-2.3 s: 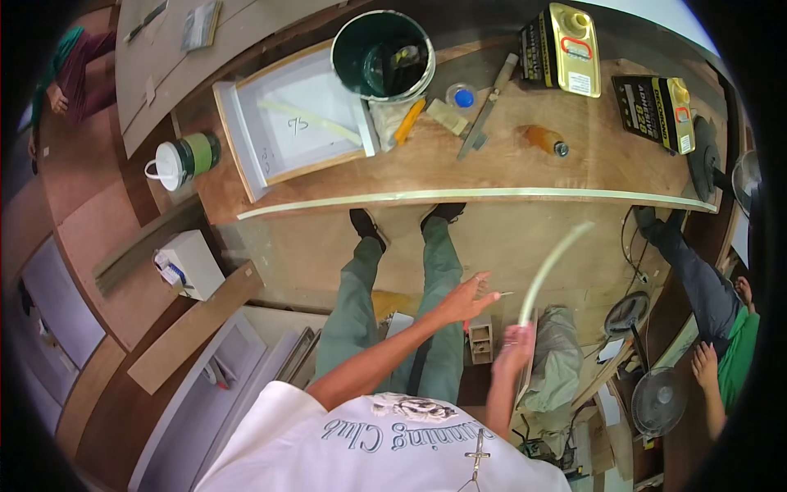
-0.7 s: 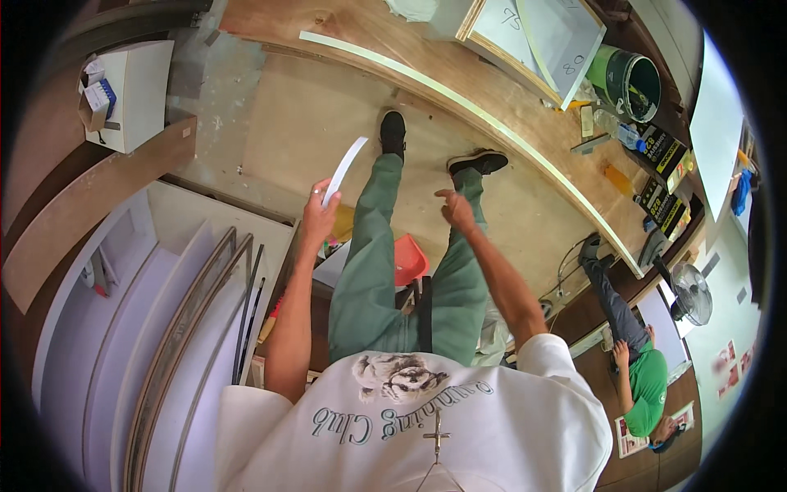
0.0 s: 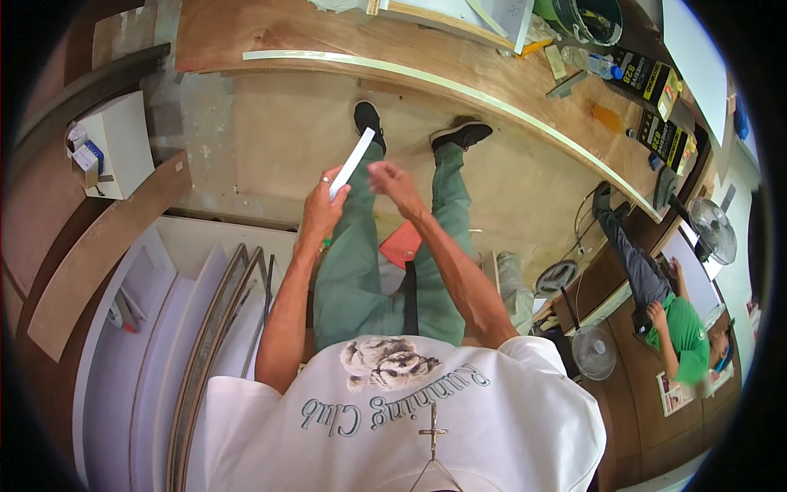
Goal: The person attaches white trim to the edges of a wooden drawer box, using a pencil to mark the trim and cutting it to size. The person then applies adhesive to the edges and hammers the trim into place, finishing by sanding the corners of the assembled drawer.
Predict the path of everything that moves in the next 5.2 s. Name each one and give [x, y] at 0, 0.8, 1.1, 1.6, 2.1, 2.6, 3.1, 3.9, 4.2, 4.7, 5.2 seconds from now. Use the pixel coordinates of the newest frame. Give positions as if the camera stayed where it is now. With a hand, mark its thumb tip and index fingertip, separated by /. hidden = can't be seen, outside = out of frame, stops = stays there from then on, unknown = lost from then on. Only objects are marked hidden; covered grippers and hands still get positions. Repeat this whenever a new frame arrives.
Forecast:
short white trim strip: [339, 182] [358, 191] [357, 188] [354, 193] [350, 194] [342, 176] [426, 124] [506, 90] [504, 74] [477, 59] [476, 53]
left hand: [347, 186]/[340, 167] [358, 185]/[371, 189] [358, 181]/[371, 186] [359, 183]/[369, 189] [362, 181]/[372, 190] [348, 170]/[354, 168] [423, 156]/[409, 127] [482, 62]/[473, 61] [476, 51]/[467, 52] [395, 30]/[387, 33] [409, 31]/[404, 33]
right hand: [373, 164]/[370, 173] [377, 164]/[373, 175] [374, 171]/[369, 177] [397, 167]/[400, 161] [377, 167]/[377, 166] [408, 171]/[408, 153] [441, 111]/[428, 106] [511, 98]/[504, 78] [509, 92]/[507, 64] [546, 112]/[537, 80] [544, 90]/[542, 82]

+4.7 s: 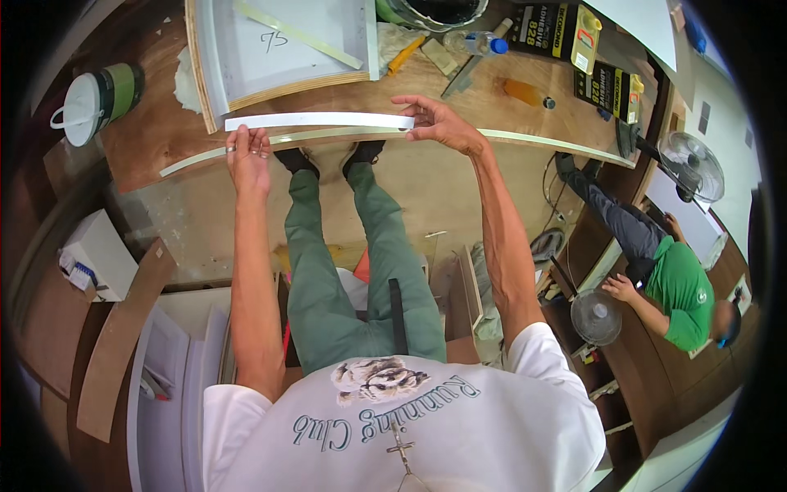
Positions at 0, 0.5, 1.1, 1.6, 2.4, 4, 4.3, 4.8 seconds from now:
short white trim strip: [320, 118] [321, 109] [299, 92] stops
left hand: [241, 128]/[240, 130] [254, 121]/[254, 122] [238, 110]/[242, 113] stops
right hand: [409, 138]/[394, 104] [407, 110]/[406, 98] [386, 83]/[385, 79] [381, 81]/[381, 78] stops

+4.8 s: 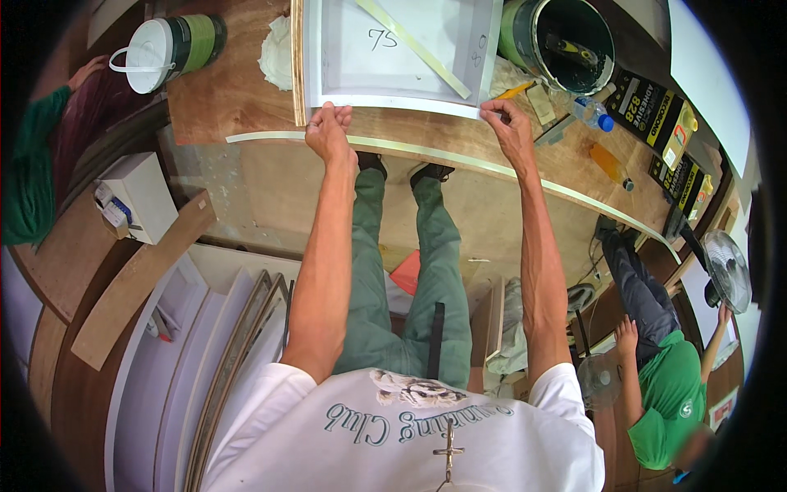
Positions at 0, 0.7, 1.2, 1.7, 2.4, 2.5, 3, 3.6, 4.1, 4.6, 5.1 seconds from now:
left hand: [327, 103]/[330, 106] [327, 109]/[328, 114] [332, 101]/[335, 86] [327, 107]/[329, 95] [373, 106]/[381, 91] [374, 106]/[381, 92] [380, 106]/[388, 87] [429, 110]/[438, 97] [428, 107]/[437, 99] [427, 108]/[439, 90] outside
right hand: [483, 113]/[483, 109] [481, 113]/[480, 110] [481, 111]/[480, 106] [482, 112]/[481, 106] [478, 111]/[478, 106] [479, 111]/[479, 106] [484, 112]/[486, 104] [487, 109]/[488, 100] [483, 109]/[486, 100] [475, 105]/[492, 90] [418, 69]/[420, 57]

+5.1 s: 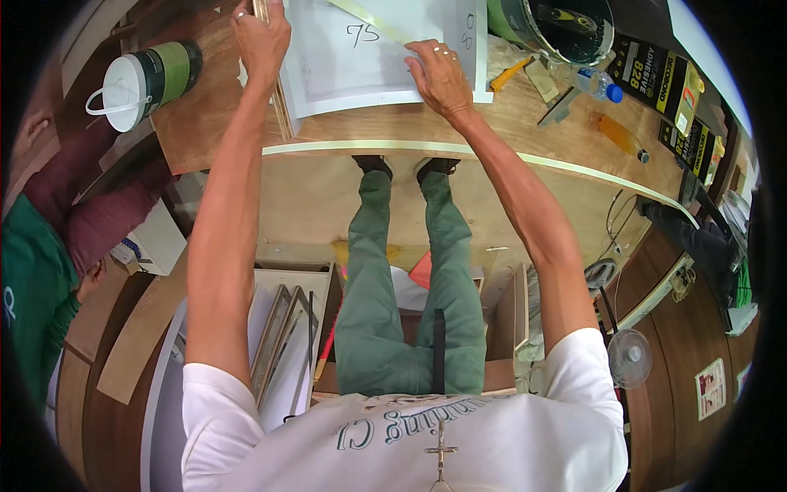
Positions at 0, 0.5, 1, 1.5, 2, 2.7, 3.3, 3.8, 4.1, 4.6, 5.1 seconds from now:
short white trim strip: [391, 98] [398, 102] [397, 101] [408, 104] [401, 106] stops
metal file with wooden handle: [572, 93] [572, 93] [572, 93] [572, 93] [572, 93] [572, 93] [586, 97] [566, 198] [527, 160] [508, 83] [563, 180]
left hand: outside outside/[269, 3] outside/[265, 2] outside/[267, 4] [280, 8]/[259, 13] [279, 7]/[256, 11] [281, 7]/[257, 14] [285, 4]/[262, 13] [287, 2]/[266, 9] outside/[268, 5] outside/[265, 5]
right hand: [409, 61]/[409, 48] [306, 64]/[310, 57] [331, 58]/[331, 47] [318, 65]/[318, 54] [424, 63]/[432, 50] [554, 121]/[555, 116] [591, 90]/[606, 89] [573, 177]/[586, 161] [527, 156]/[525, 144] [510, 102]/[517, 100] [537, 151]/[541, 148]

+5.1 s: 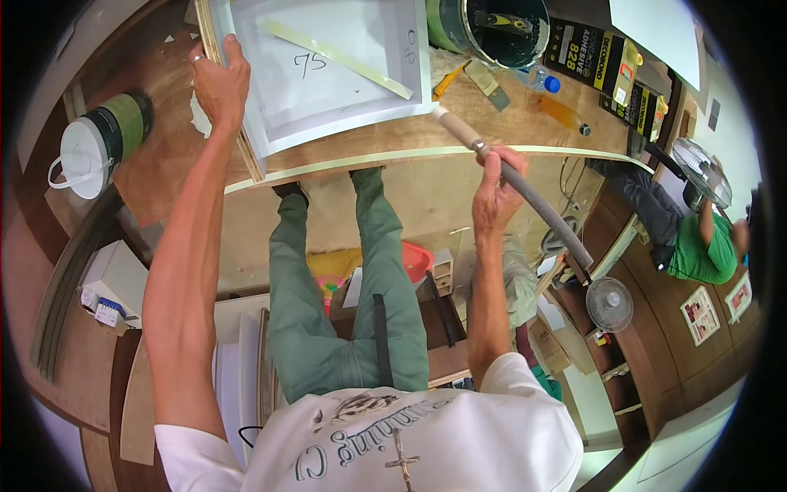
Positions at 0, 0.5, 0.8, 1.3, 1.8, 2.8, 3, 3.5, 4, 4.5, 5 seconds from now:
metal file with wooden handle: [514, 180] [503, 177] [494, 180] [453, 189] [368, 199] [313, 236] [341, 230] [375, 213] [471, 180] [497, 175] [487, 166]
right hand: [487, 153]/[490, 150] [472, 142]/[475, 140] [462, 147]/[465, 143] [416, 156]/[416, 150] [334, 170]/[336, 165] [270, 199]/[271, 196] [288, 196]/[291, 191] [343, 175]/[342, 172] [438, 142]/[435, 136] [473, 141]/[468, 134] [470, 142]/[466, 133]

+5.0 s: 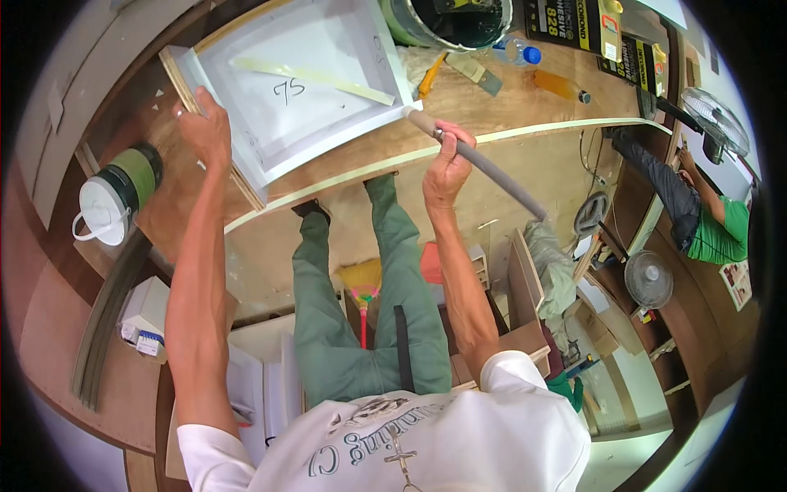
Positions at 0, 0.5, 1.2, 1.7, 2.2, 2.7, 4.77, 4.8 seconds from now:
metal file with wooden handle: [478, 160] [485, 166] [462, 95] [472, 83] stops
small dark metal cutting tool: hidden hidden hidden [429, 416] [408, 411] [397, 404] [489, 215] [491, 212]
left hand: [204, 88]/[190, 96] [201, 91]/[187, 101] [199, 92]/[186, 94] [198, 61]/[182, 68] [207, 39]/[188, 43] [181, 52]/[165, 59] [449, 203]/[457, 201] [447, 199]/[460, 199]
right hand: [454, 139]/[449, 131] [466, 138]/[461, 131] [484, 93]/[482, 97] [407, 305]/[399, 303] [405, 404]/[402, 412] [396, 403]/[398, 403] [461, 220]/[461, 213] [465, 217]/[464, 210]

